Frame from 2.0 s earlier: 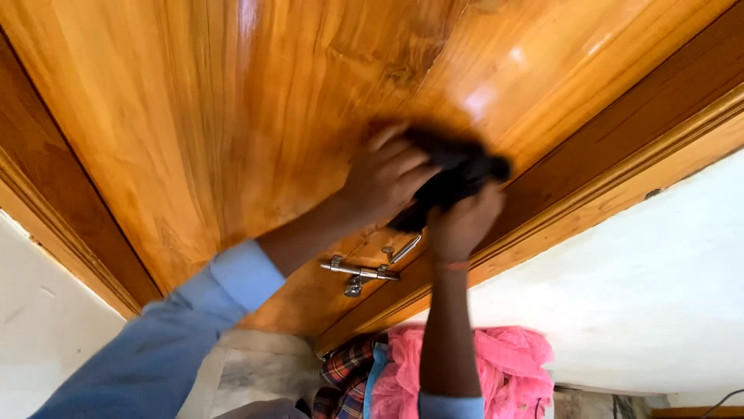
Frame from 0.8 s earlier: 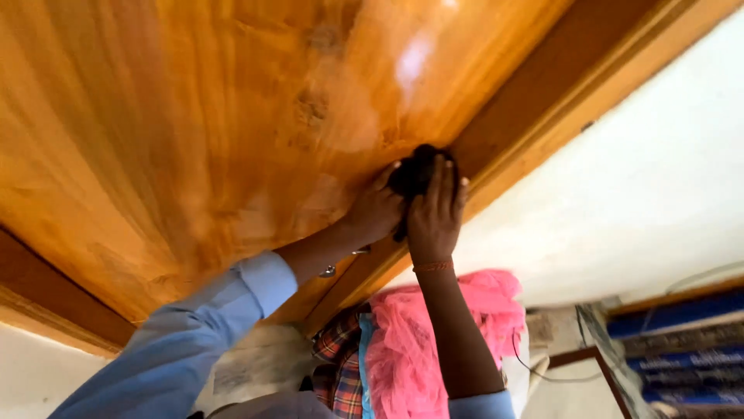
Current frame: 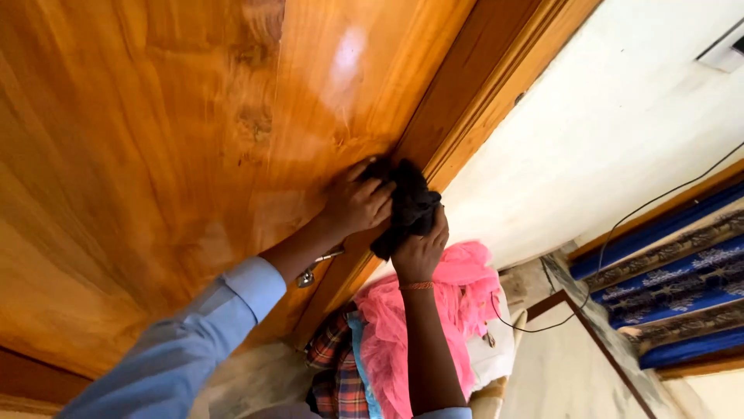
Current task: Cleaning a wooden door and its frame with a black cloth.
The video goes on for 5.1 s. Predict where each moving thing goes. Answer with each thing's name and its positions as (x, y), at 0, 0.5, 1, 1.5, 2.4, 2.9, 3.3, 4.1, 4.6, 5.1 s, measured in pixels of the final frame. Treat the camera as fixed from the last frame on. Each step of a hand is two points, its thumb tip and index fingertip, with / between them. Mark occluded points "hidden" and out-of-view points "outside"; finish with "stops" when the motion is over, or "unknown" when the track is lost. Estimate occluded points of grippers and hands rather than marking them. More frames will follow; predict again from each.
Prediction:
black cloth: (408, 204) (415, 131) (404, 163) (408, 202) (373, 226) (352, 186) (321, 215) (163, 257) outside outside
left hand: (393, 201)/(395, 184) (392, 172)/(396, 146) (383, 185)/(383, 172) (386, 188)/(390, 175) (363, 237)/(366, 213) (337, 208)/(342, 187) (291, 239)/(286, 233) (7, 307)/outside outside outside
right hand: (405, 220)/(429, 201) (415, 149)/(425, 140) (422, 188)/(426, 187) (430, 216)/(435, 211) (393, 226)/(400, 219) (359, 215)/(365, 193) (328, 230)/(338, 205) (176, 268)/(177, 258) (34, 345)/(23, 323) outside

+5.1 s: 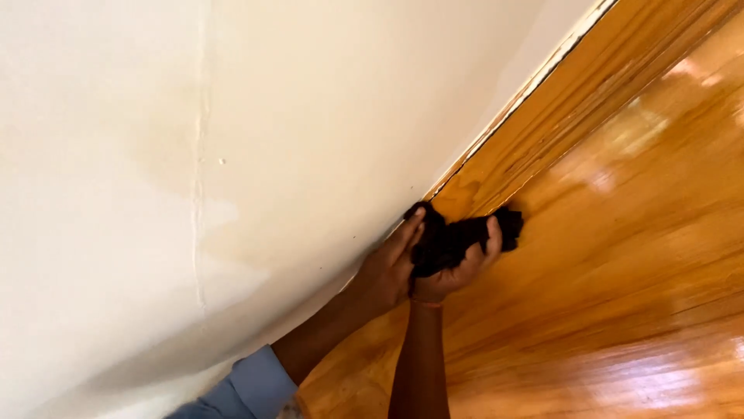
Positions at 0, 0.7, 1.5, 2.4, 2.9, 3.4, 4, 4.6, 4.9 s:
black cloth: (449, 241) (471, 294) (426, 307) (451, 288) (431, 284) (489, 251) (475, 259) (424, 286) (453, 266)
left hand: (412, 257)/(421, 222) (460, 337)/(484, 318) (412, 324)/(428, 310) (432, 312)/(456, 289) (410, 305)/(412, 271) (459, 274)/(461, 247) (463, 292)/(470, 267) (409, 292)/(400, 265) (421, 282)/(431, 261)
right hand: (436, 228)/(469, 229) (486, 302)/(481, 280) (410, 313)/(423, 302) (434, 299)/(449, 289) (411, 297)/(429, 285) (449, 267)/(487, 255) (453, 277)/(494, 256) (424, 296)/(448, 278) (442, 283)/(474, 264)

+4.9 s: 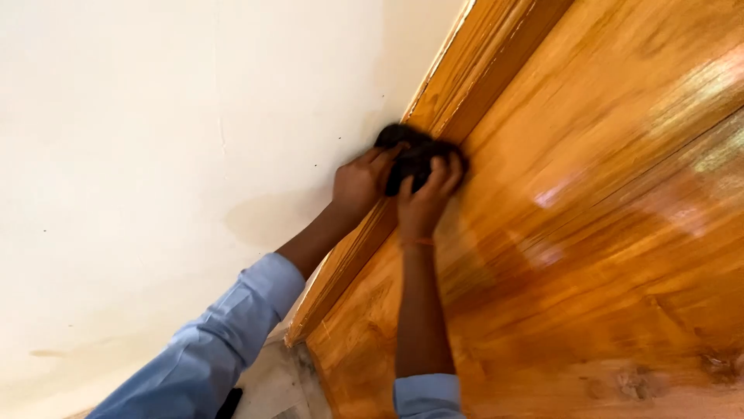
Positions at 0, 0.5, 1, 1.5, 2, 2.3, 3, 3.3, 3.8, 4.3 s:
black cloth: (417, 157) (429, 209) (521, 237) (465, 205) (462, 288) (448, 275) (437, 226) (488, 281) (487, 325) (422, 223)
left hand: (390, 168)/(397, 148) (398, 234)/(409, 215) (481, 260)/(507, 238) (435, 232)/(451, 204) (432, 245)/(437, 238) (420, 236)/(424, 224) (415, 244)/(414, 220) (454, 276)/(465, 268) (461, 316)/(475, 316) (407, 235)/(410, 227)
right hand: (411, 176)/(435, 157) (421, 231)/(437, 210) (496, 254)/(526, 235) (451, 222)/(462, 203) (459, 317)/(476, 307) (455, 297)/(470, 287) (448, 225)/(455, 226) (508, 293)/(518, 300) (500, 341)/(513, 345) (421, 236)/(428, 223)

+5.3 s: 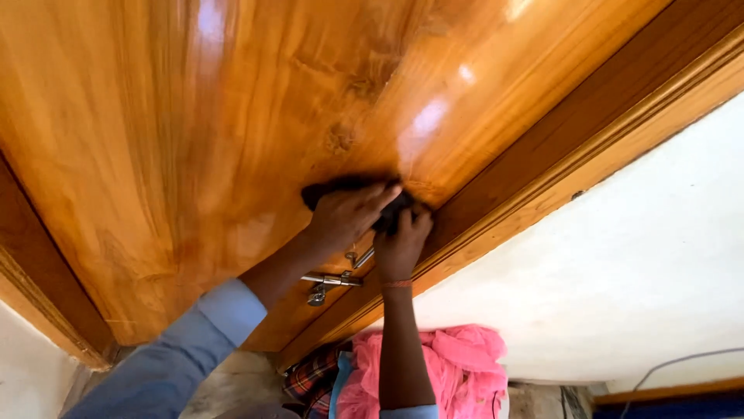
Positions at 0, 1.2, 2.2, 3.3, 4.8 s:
black cloth: (374, 198) (311, 116) (365, 194) (479, 187) (454, 223)
left hand: (378, 215)/(390, 192) (285, 130)/(288, 102) (371, 212)/(384, 200) (455, 213)/(471, 186) (429, 229)/(436, 210)
right hand: (386, 223)/(398, 207) (336, 145)/(353, 128) (370, 229)/(399, 209) (469, 200)/(495, 188) (440, 231)/(452, 227)

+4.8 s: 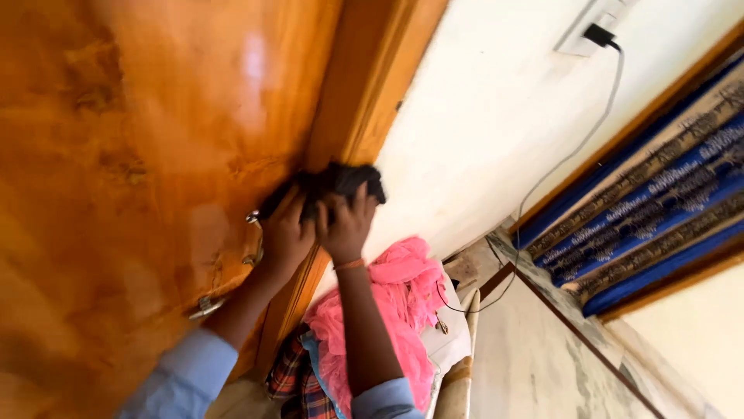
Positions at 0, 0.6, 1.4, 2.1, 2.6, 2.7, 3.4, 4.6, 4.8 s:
black cloth: (330, 187) (396, 404) outside outside outside outside outside outside outside
blue and gold patterned curtain: (645, 198) (645, 198) (645, 198) (645, 198) (645, 198) (645, 198) (645, 198) (645, 198) (734, 193)
left hand: (309, 207)/(306, 185) (374, 414)/(390, 383) outside outside outside outside outside outside outside
right hand: (321, 203)/(331, 193) outside/(407, 412) outside outside outside outside outside outside outside

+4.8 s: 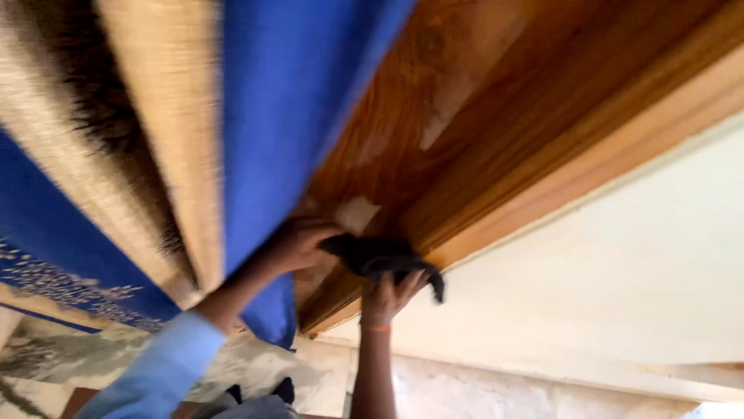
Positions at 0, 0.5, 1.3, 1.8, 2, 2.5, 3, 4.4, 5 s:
black cloth: (381, 256) (324, 211) (317, 141) (296, 173) (303, 167) (310, 219) (270, 183) (192, 154) (249, 170)
blue and gold patterned curtain: (163, 151) (142, 106) (123, 26) (138, 45) (129, 37) (152, 69) outside outside (71, 18)
left hand: (329, 255)/(342, 232) (298, 210)/(313, 183) (271, 174)/(275, 132) (269, 179)/(281, 156) (280, 160)/(289, 141) (290, 201)/(303, 190) outside (158, 131)/(178, 117) (219, 149)/(232, 138)
right hand: (379, 267)/(389, 258) (330, 216)/(375, 195) (325, 138)/(331, 129) (270, 184)/(276, 167) (301, 177)/(308, 151) (312, 220)/(323, 205) (287, 183)/(299, 167) (225, 175)/(229, 160) (270, 198)/(276, 182)

